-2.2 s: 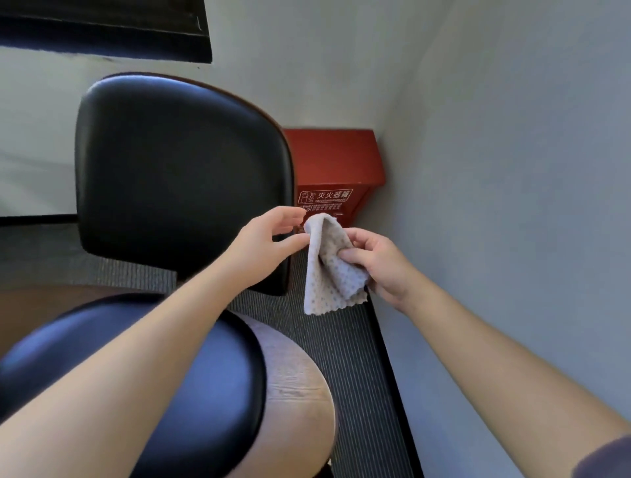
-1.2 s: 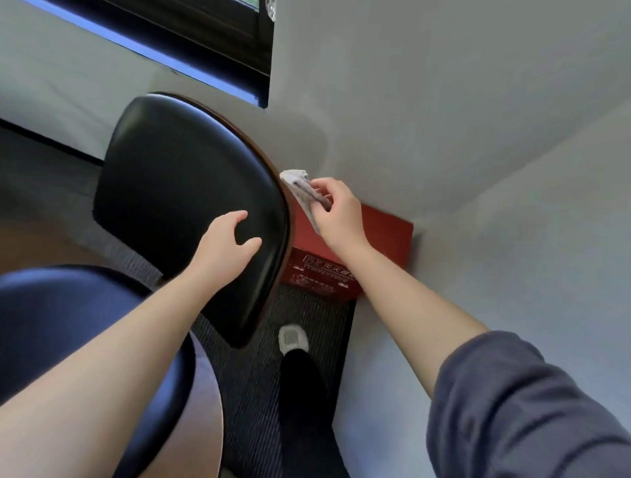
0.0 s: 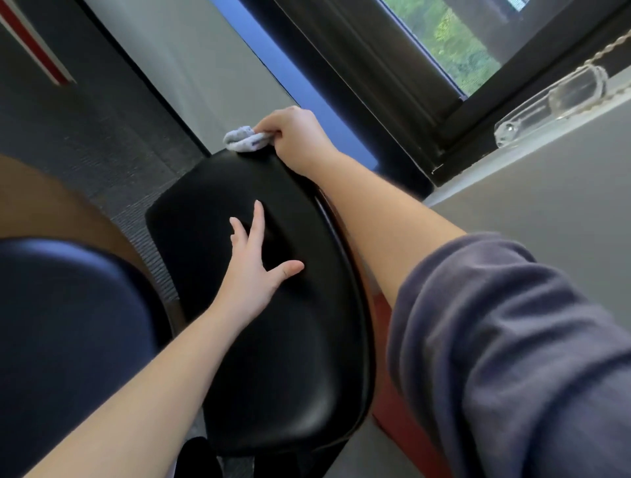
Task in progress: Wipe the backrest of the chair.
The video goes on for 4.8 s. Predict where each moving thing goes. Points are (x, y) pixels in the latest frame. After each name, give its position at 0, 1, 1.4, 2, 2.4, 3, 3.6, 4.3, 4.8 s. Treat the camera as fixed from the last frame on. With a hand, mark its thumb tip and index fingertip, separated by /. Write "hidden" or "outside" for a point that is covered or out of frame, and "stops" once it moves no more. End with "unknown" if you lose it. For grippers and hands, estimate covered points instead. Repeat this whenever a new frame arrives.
light grey dotted cloth: (246, 140) (364, 361) (323, 448) (322, 390) (321, 329) (273, 192) (247, 173) (303, 304) (327, 400)
left hand: (299, 259)/(255, 198) (322, 382)/(288, 299) (309, 415)/(285, 336) (298, 411)/(284, 330) (304, 404)/(280, 312) (287, 303)/(250, 226) (287, 303)/(249, 229) (298, 386)/(263, 301) (294, 425)/(265, 341)
right hand: (279, 135)/(256, 137) (384, 383)/(370, 371) (346, 471)/(332, 453) (355, 394)/(331, 385) (356, 329)/(323, 320) (300, 199)/(274, 180) (269, 183)/(244, 168) (313, 320)/(296, 306) (346, 414)/(318, 404)

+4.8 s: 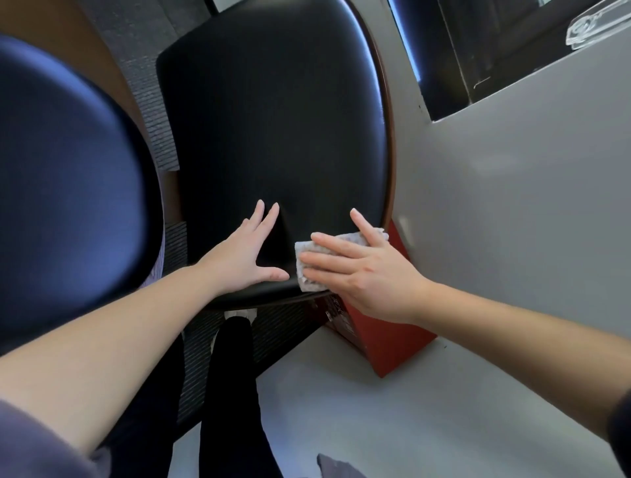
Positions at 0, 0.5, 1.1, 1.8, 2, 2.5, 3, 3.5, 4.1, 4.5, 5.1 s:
light grey dotted cloth: (325, 259) (319, 281) (299, 219) (292, 70) (300, 72) (292, 50) (284, 17) (277, 20) (276, 24) (278, 78) (301, 193)
left hand: (289, 276)/(277, 203) (286, 274)/(272, 210) (285, 251)/(267, 184) (285, 172)/(270, 111) (280, 171)/(271, 111) (273, 171)/(270, 111) (265, 173)/(265, 111) (262, 175)/(256, 109) (259, 176)/(254, 111) (267, 213)/(252, 139) (266, 265)/(254, 190)
right hand: (340, 273)/(317, 262) (338, 285)/(310, 286) (316, 229)/(291, 210) (305, 88)/(295, 85) (314, 100)/(294, 84) (301, 63)/(287, 25) (275, 54)/(271, 7) (259, 67)/(268, 12) (263, 53)/(263, 8) (269, 114)/(260, 72) (292, 225)/(287, 191)

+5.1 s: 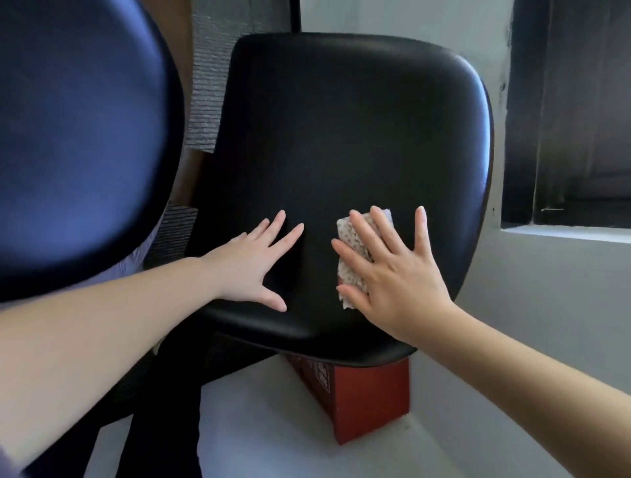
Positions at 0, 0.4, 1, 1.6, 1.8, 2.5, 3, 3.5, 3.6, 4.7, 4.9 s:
light grey dotted cloth: (359, 252) (353, 313) (318, 313) (323, 218) (336, 181) (407, 64) (382, 58) (377, 58) (378, 56) (328, 122) (326, 142)
left hand: (286, 307)/(302, 222) (270, 341)/(295, 259) (259, 331)/(268, 255) (271, 318)/(271, 245) (280, 311)/(285, 227) (332, 213)/(335, 119) (337, 205)/(338, 109) (337, 207)/(337, 109) (334, 206)/(336, 107) (296, 228)/(290, 144) (287, 247)/(284, 163)
right hand: (340, 284)/(342, 241) (342, 353)/(336, 299) (306, 353)/(303, 296) (299, 237)/(312, 187) (312, 199)/(326, 149) (392, 76)/(429, 33) (371, 63)/(403, 37) (364, 67)/(399, 37) (362, 67)/(399, 40) (313, 151)/(314, 100) (308, 168)/(309, 118)

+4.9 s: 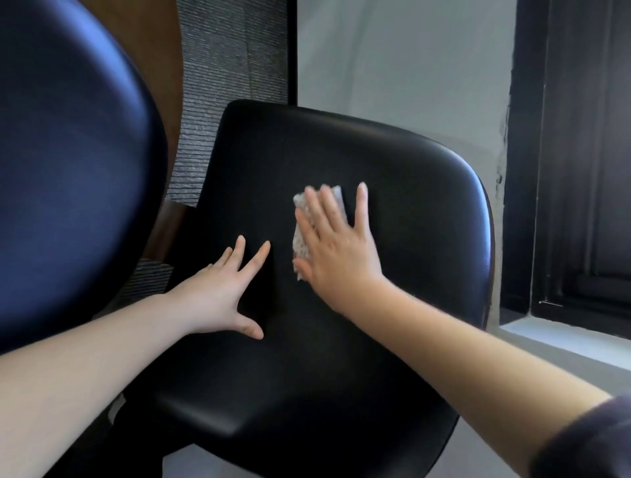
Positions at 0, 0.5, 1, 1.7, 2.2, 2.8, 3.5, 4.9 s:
light grey dotted cloth: (314, 225) (297, 323) (294, 348) (287, 430) (266, 428) (220, 406) (261, 287) (305, 130)
left hand: (265, 335)/(268, 239) (250, 396)/(256, 293) (235, 428)/(250, 322) (212, 444)/(235, 358) (199, 434)/(225, 364) (179, 415)/(202, 349) (200, 396)/(226, 303) (245, 297)/(255, 207)
right hand: (294, 252)/(298, 199) (278, 346)/(286, 288) (266, 374)/(283, 312) (267, 467)/(276, 403) (257, 456)/(256, 401) (207, 436)/(209, 382) (239, 306)/(253, 256) (295, 145)/(326, 109)

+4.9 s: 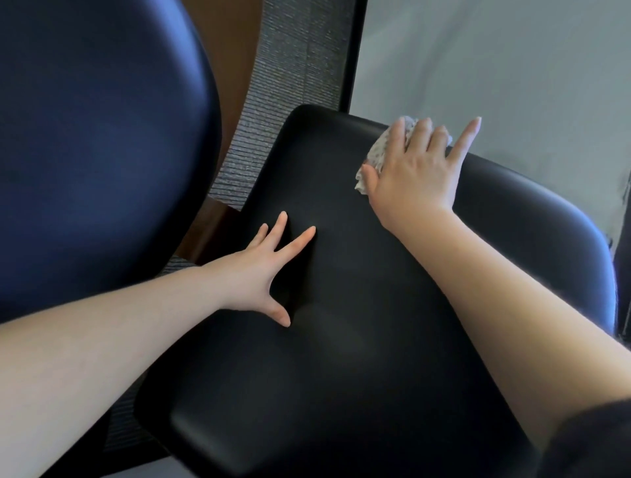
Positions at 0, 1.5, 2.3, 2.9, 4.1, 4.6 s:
light grey dotted cloth: (386, 150) (266, 352) (226, 423) (210, 390) (338, 131) (301, 128)
left hand: (288, 325)/(315, 227) (207, 417)/(235, 315) (175, 433)/(197, 349) (174, 414)/(194, 331) (269, 281)/(283, 198) (170, 220)/(201, 171)
right hand: (372, 166)/(414, 130) (244, 385)/(250, 322) (200, 470)/(213, 393) (182, 415)/(206, 349) (330, 131)/(370, 120) (294, 142)/(326, 104)

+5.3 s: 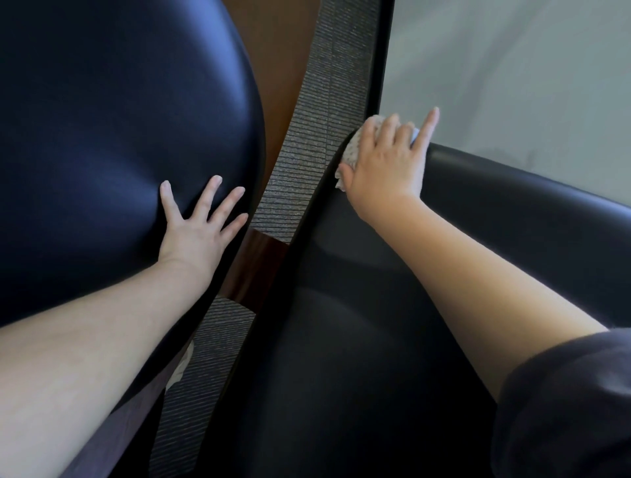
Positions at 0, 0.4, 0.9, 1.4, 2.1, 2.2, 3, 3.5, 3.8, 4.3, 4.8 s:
light grey dotted cloth: (360, 146) (351, 150) (290, 264) (272, 305) (238, 362) (218, 412) (238, 435) (308, 275) (333, 229) (214, 429) (232, 470)
left hand: (196, 258)/(243, 207) (190, 257)/(241, 207) (195, 272)/(232, 214) (169, 329)/(203, 250) (144, 374)/(175, 288) (140, 379)/(172, 293) (121, 395)/(158, 309) (116, 386)/(160, 307) (116, 383)/(161, 307) (126, 393)/(160, 308) (123, 398)/(160, 309)
right hand: (346, 162)/(384, 120) (336, 171)/(366, 124) (278, 286)/(279, 251) (259, 334)/(257, 298) (216, 386)/(231, 359) (198, 449)/(211, 413) outside/(220, 421) (293, 297)/(292, 253) (308, 255)/(318, 210) (195, 463)/(205, 425) outside

